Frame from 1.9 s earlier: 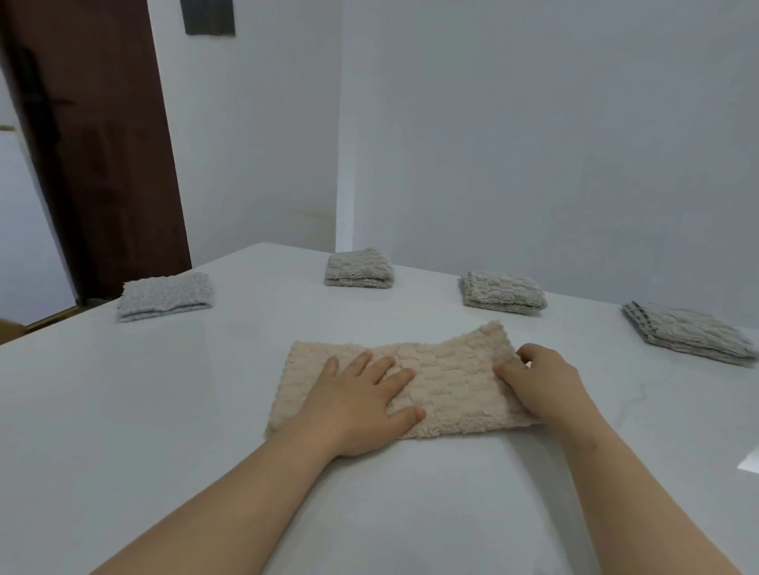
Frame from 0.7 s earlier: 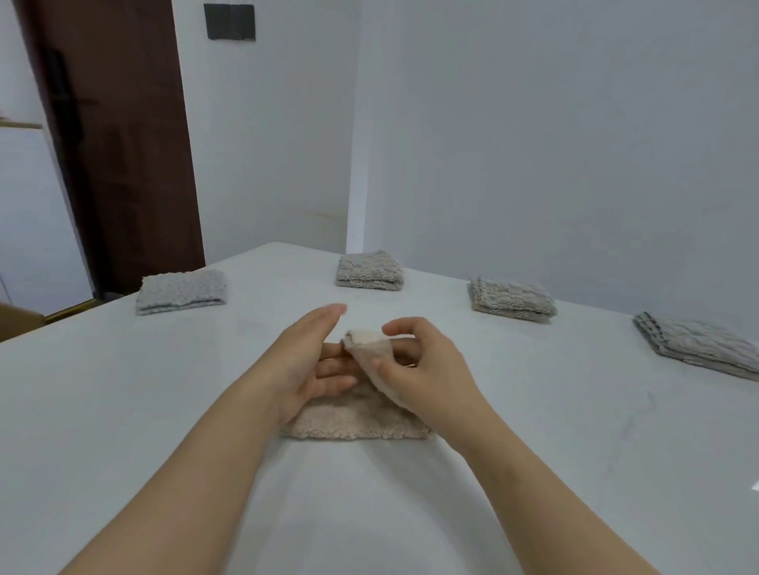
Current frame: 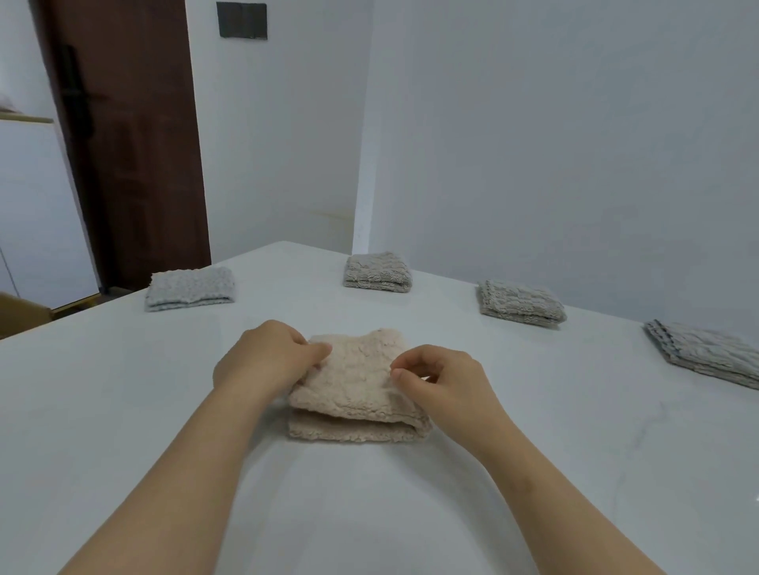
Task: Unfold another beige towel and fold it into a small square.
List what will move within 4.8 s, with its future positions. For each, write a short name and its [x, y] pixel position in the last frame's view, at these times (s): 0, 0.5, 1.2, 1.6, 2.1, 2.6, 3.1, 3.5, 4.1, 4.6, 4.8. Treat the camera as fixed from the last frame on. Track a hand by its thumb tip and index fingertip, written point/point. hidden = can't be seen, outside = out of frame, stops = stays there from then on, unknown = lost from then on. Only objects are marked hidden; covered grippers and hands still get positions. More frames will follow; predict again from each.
light beige textured towel: [356, 383] [364, 386] [360, 385] [347, 427] outside [241, 550] [253, 539] [252, 543] [256, 541] [230, 507] [203, 473]
left hand: [325, 339]/[318, 366] [353, 368]/[349, 342] [325, 363]/[301, 339] [284, 425]/[292, 395] [172, 564]/[193, 539] [170, 493]/[178, 481] [184, 497]/[191, 467] [179, 504]/[187, 483] [179, 533]/[173, 508] [164, 474]/[148, 474] [134, 439]/[137, 440]
right hand: [392, 369]/[388, 375] [378, 390]/[378, 355] [380, 393]/[404, 358] [387, 450]/[391, 417] outside outside [269, 554]/[327, 497] outside outside [257, 562]/[281, 554] [207, 531]/[206, 540]

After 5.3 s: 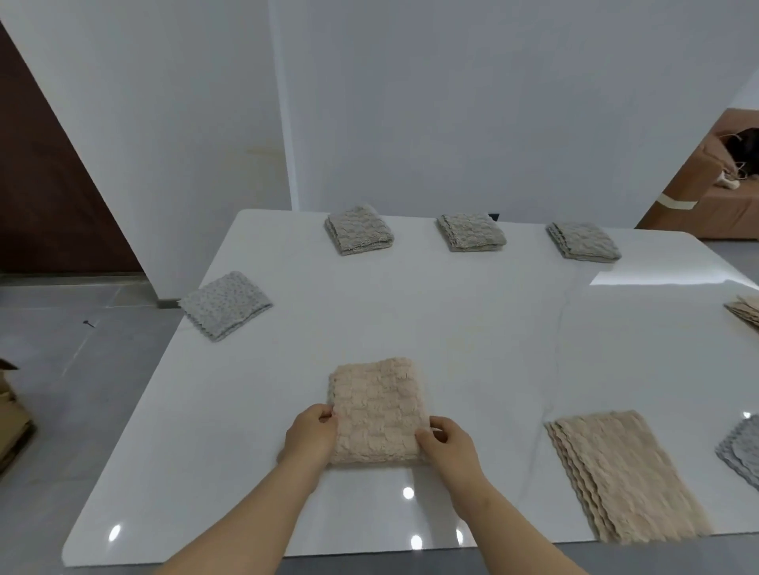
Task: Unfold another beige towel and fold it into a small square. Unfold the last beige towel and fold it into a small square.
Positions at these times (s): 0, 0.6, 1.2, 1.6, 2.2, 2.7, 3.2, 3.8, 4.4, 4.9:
beige scalloped-edge towel: [626, 477] [626, 477] [626, 477] [626, 477] [628, 479] [588, 456] [576, 429] [557, 404] [560, 405] [566, 404]
left hand: [337, 412]/[342, 407] [383, 427]/[364, 383] [380, 430]/[373, 367] [500, 425]/[491, 402] [604, 467]/[577, 451] [562, 451]/[533, 436] [545, 421]/[536, 409] [528, 402]/[521, 390] [532, 402]/[523, 393] [533, 383]/[520, 370]
right hand: [418, 432]/[414, 421] [394, 406]/[398, 368] [415, 412]/[413, 383] [532, 401]/[515, 387] [657, 441]/[631, 428] [645, 456]/[625, 427] [625, 430]/[606, 406] [601, 403]/[588, 382] [597, 401]/[594, 389] [613, 399]/[604, 389]

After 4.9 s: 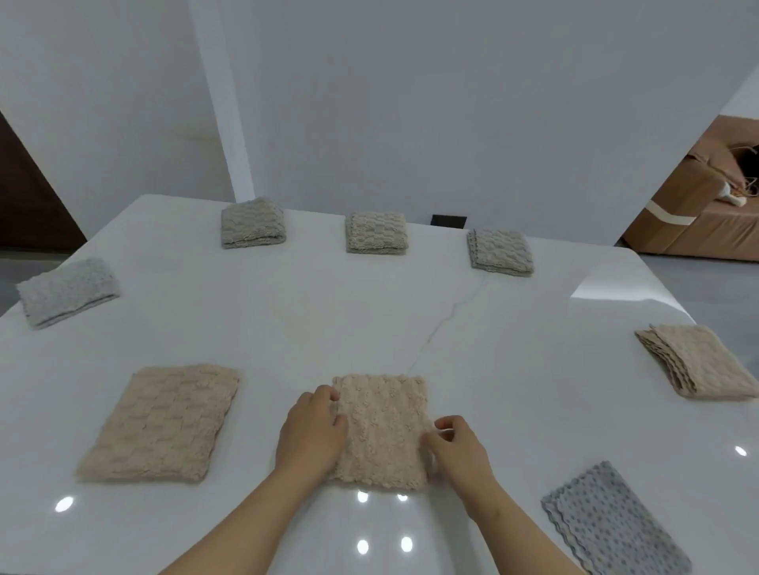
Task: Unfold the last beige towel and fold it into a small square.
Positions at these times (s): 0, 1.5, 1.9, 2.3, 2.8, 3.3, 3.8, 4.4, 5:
gray speckled cloth: [614, 528] [579, 534] [578, 533] [580, 533] [557, 477] [544, 446] [544, 435] [553, 432] [553, 432]
left hand: [338, 404]/[336, 388] [547, 480]/[556, 490] [559, 495]/[567, 507] [559, 527]/[569, 534] [532, 451]/[546, 464] [513, 418]/[525, 426] [506, 407]/[511, 415] [579, 415]/[569, 406] [678, 424]/[661, 412]
right hand: [426, 430]/[430, 417] [631, 499]/[635, 494] [643, 510]/[659, 513] [643, 521]/[667, 527] [608, 471]/[624, 481] [588, 437]/[602, 449] [584, 424]/[599, 438] [634, 437]/[629, 436] [722, 429]/[699, 418]

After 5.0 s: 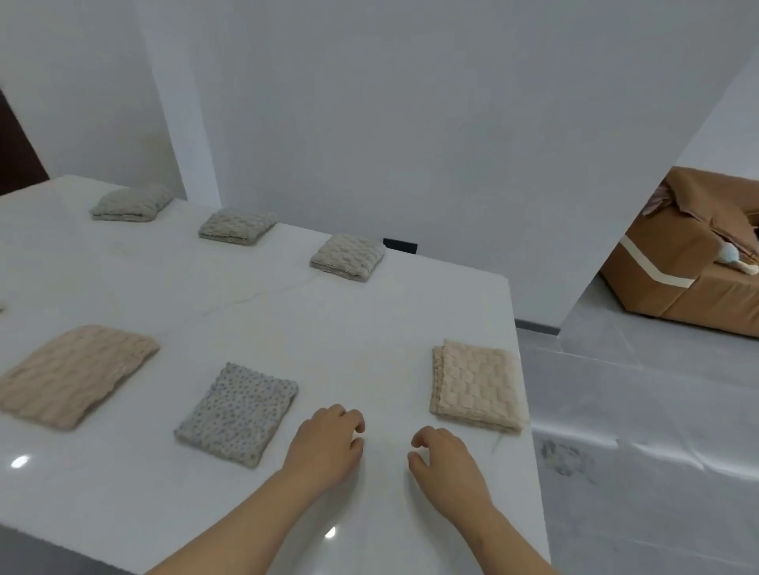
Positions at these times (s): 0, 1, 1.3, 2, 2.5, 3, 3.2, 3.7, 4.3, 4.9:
beige basket-weave towel: [477, 384] [477, 384] [477, 384] [460, 385] [425, 372] [426, 368] [426, 366] [416, 362] [395, 353] [389, 356]
left hand: [357, 422]/[363, 412] outside [473, 504]/[451, 486] [439, 395]/[419, 397] [394, 382]/[392, 384] [401, 376]/[399, 378] [399, 376]/[404, 382] [391, 379]/[390, 371] [370, 369]/[366, 366] [398, 367]/[357, 361]
right hand: [411, 440]/[408, 429] outside [515, 450]/[491, 435] [475, 363]/[456, 341] [439, 353]/[421, 332] [433, 345]/[425, 338] [433, 342]/[432, 339] [430, 333]/[408, 321] [419, 324]/[397, 308] [421, 333]/[409, 326]

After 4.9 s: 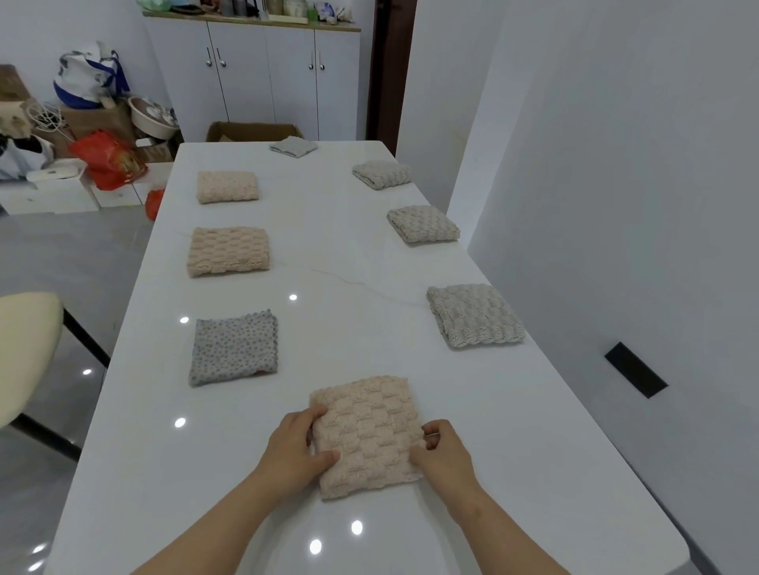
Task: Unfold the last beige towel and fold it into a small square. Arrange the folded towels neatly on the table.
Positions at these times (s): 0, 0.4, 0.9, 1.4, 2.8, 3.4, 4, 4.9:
beige basket-weave towel: [368, 434] [359, 438] [368, 462] [368, 455] stops
left hand: [341, 449]/[326, 401] [332, 455]/[311, 399] [336, 477]/[326, 421] [456, 447]/[458, 415] [693, 353]/[675, 343] [604, 300]/[583, 294] [462, 291]/[445, 287] [445, 314]/[447, 316]
right hand: [414, 451]/[414, 431] [403, 451]/[395, 429] [415, 484]/[411, 465] [509, 473]/[508, 442] [723, 363]/[702, 354] [618, 304]/[598, 302] [491, 278]/[472, 280] [466, 303]/[441, 294]

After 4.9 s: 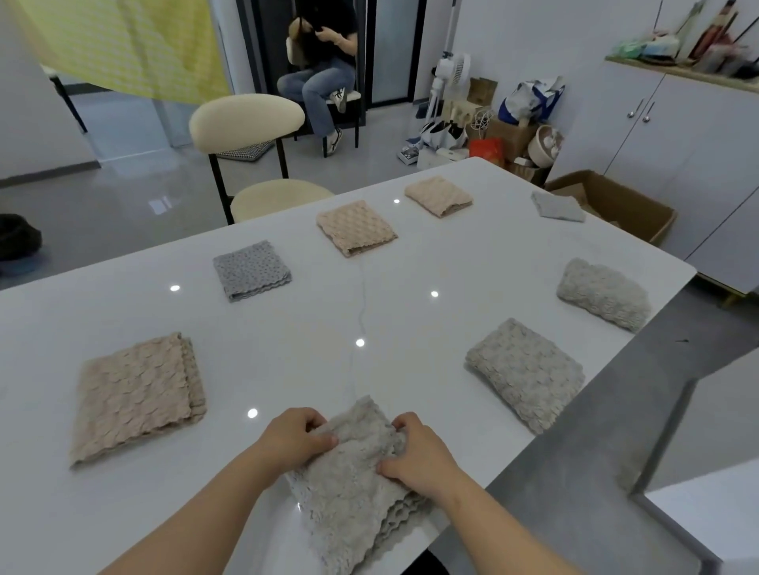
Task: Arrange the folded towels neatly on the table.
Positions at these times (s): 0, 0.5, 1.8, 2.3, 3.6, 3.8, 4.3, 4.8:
gray textured towel: [353, 484] [350, 413] [329, 401] [325, 417] [323, 437] [324, 439] [329, 444] [322, 430]
left hand: [338, 435]/[330, 437] [309, 389]/[311, 396] [298, 402]/[269, 394] [292, 431]/[271, 397] [288, 457]/[267, 445] [291, 464]/[269, 455] [285, 436]/[271, 433] [397, 405]/[393, 395]
right hand: [372, 465]/[386, 427] [407, 412]/[418, 396] [371, 414]/[385, 403] [368, 427]/[370, 425] [373, 446]/[373, 447] [377, 448]/[379, 452] [387, 439]/[392, 429] [454, 415]/[448, 409]

